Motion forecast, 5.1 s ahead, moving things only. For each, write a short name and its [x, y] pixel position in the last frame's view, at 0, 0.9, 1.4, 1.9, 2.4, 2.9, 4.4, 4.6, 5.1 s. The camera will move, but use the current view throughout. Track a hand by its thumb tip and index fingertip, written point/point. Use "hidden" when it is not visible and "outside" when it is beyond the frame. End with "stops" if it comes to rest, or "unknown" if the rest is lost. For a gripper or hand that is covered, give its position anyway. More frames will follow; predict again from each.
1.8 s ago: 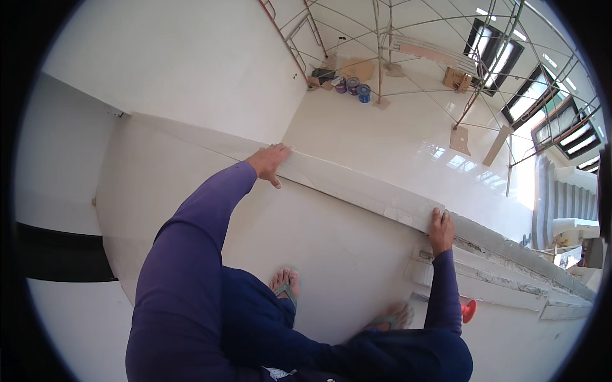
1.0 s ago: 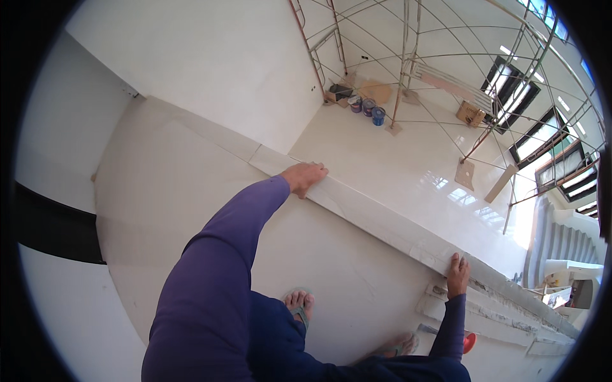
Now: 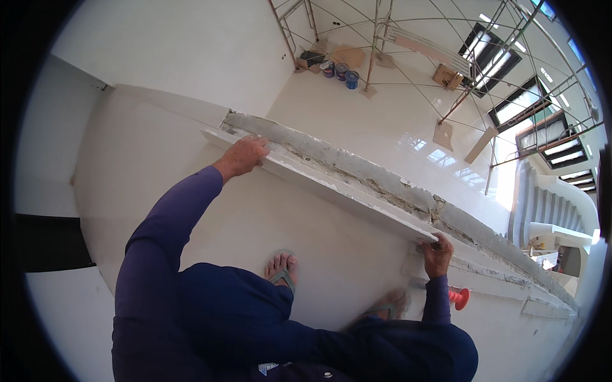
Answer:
long white tile strip: [320, 181] [296, 203] stops
chisel with orange guard: [451, 295] [451, 295] [451, 295] [451, 295] [451, 295] [455, 293] [119, 287] [96, 307] [63, 233]
wooden-handled ball-peen hammer: hidden [443, 310] [443, 310] [443, 310] [432, 321] [418, 333] hidden hidden hidden
left hand: [259, 163]/[260, 157] [234, 179]/[247, 164] [231, 179]/[247, 164] [253, 201]/[258, 197] [337, 228]/[343, 226] [440, 300]/[446, 287] [132, 297]/[126, 302] [103, 320]/[99, 322] [68, 241]/[67, 243]
right hand: [422, 244]/[428, 238] [389, 266]/[396, 246] [387, 264]/[395, 240] [429, 303]/[444, 301] [414, 327]/[423, 327] [404, 332]/[413, 333] outside outside outside

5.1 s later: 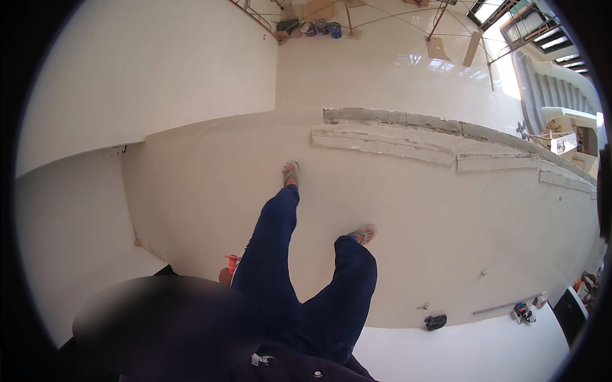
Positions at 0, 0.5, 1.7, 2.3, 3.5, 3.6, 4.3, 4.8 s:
chisel with orange guard: [232, 265] [212, 170] [330, 99] [338, 113] [337, 114] [337, 114] [342, 115] [347, 115]
wooden-handled ball-peen hammer: hidden [330, 313] [333, 133] [330, 131] [319, 118] [319, 119] [329, 118] [341, 121]
left hand: [235, 269]/[233, 273] [218, 171]/[216, 171] [341, 103]/[339, 104] [342, 126]/[340, 122] [337, 125]/[341, 122] [338, 125]/[342, 122] [346, 125]/[347, 122] [351, 124]/[352, 123]
right hand: [341, 338]/[347, 338] [327, 313]/[335, 317] [339, 144]/[346, 141] [347, 135]/[351, 135] [346, 126]/[347, 127] [346, 127]/[347, 127] [357, 121]/[356, 127] [370, 124]/[366, 127]

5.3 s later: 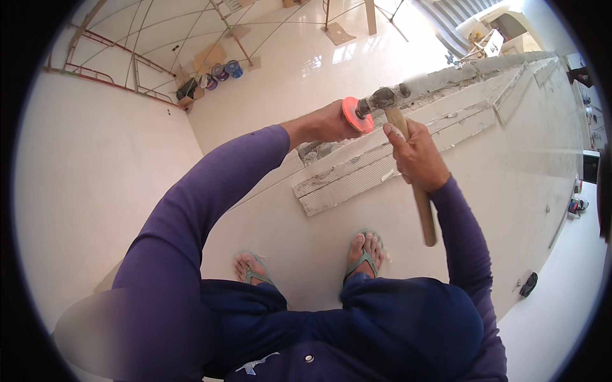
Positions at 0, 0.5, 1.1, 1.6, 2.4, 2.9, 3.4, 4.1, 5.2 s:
chisel with orange guard: [352, 117] [346, 117] [347, 118] [351, 118] [348, 119] [351, 118] [328, 136] [340, 131] [349, 131]
wooden-handled ball-peen hammer: [401, 132] [427, 120] [411, 131] [406, 136] [411, 219] [413, 224] [401, 224] stops
left hand: [366, 132]/[362, 127] [363, 131]/[358, 127] [362, 132]/[359, 127] [365, 133]/[361, 129] [362, 134]/[358, 124] [362, 133]/[359, 123] [303, 146]/[297, 132] [260, 175]/[245, 159] [260, 166]/[251, 161]
right hand: [396, 118]/[399, 133] [417, 110]/[417, 130] [398, 122]/[405, 138] [399, 124]/[403, 139] [397, 221]/[405, 228] [403, 207]/[420, 206] [328, 106]/[339, 107] [350, 109]/[358, 109] [360, 113]/[371, 115]

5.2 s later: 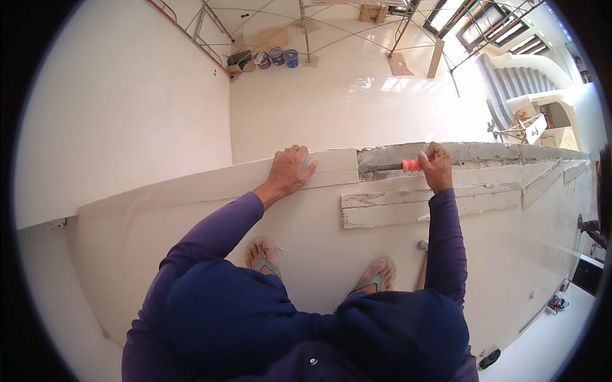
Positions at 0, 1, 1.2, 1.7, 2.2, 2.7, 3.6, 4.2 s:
chisel with orange guard: [405, 166] [403, 166] [406, 165] [400, 166] [398, 165] [398, 168] [417, 173] [467, 237]
left hand: [317, 163]/[307, 154] [326, 190]/[311, 155] [324, 189]/[311, 156] [321, 190]/[310, 155] [323, 191]/[311, 156] [324, 192]/[312, 155] [321, 188]/[309, 156] [316, 188]/[307, 154]
right hand: [421, 155]/[430, 161] [414, 159]/[428, 160] [414, 174]/[421, 160] [408, 162]/[412, 160] [409, 163]/[413, 164] [410, 165]/[412, 164] [424, 172]/[429, 170] [455, 239]/[464, 243]

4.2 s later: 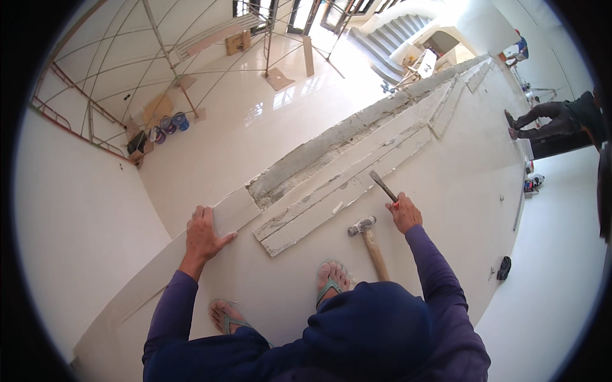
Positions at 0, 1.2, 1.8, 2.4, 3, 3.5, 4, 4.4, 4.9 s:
long white tile strip: [174, 258] [214, 223] [212, 220] [177, 255] [183, 256] [187, 257] [195, 271] [199, 294] [190, 303]
chisel with orange guard: [393, 198] [401, 218] stops
left hand: [232, 236]/[211, 212] [227, 235]/[209, 216] [225, 235]/[206, 214] [164, 245]/[156, 241] [164, 256]/[156, 261] [176, 252]/[167, 254] [176, 285]/[170, 280] [177, 313]/[176, 308] [173, 329]/[170, 323]
right hand: [385, 206]/[397, 203] [217, 208]/[225, 193] [223, 192]/[236, 179] [228, 196]/[239, 185] [238, 189]/[246, 181] [255, 178]/[263, 173] [274, 221]/[277, 215] [282, 257]/[280, 254] [264, 274]/[259, 275]

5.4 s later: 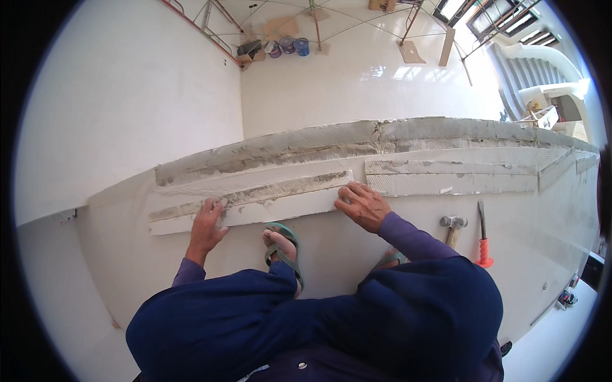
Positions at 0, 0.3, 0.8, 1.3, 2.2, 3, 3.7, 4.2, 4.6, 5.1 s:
chisel with orange guard: [484, 240] [484, 240] [484, 240] [474, 240] [443, 259] outside hidden hidden hidden hidden
left hand: [225, 229]/[223, 202] [228, 229]/[224, 192] [222, 229]/[222, 195] [218, 201]/[219, 178] [279, 112]/[274, 103] unknown
right hand: [345, 209]/[341, 204] [345, 210]/[340, 204] [374, 208]/[377, 199] [464, 241]/[474, 239] [427, 268]/[435, 266] outside unknown

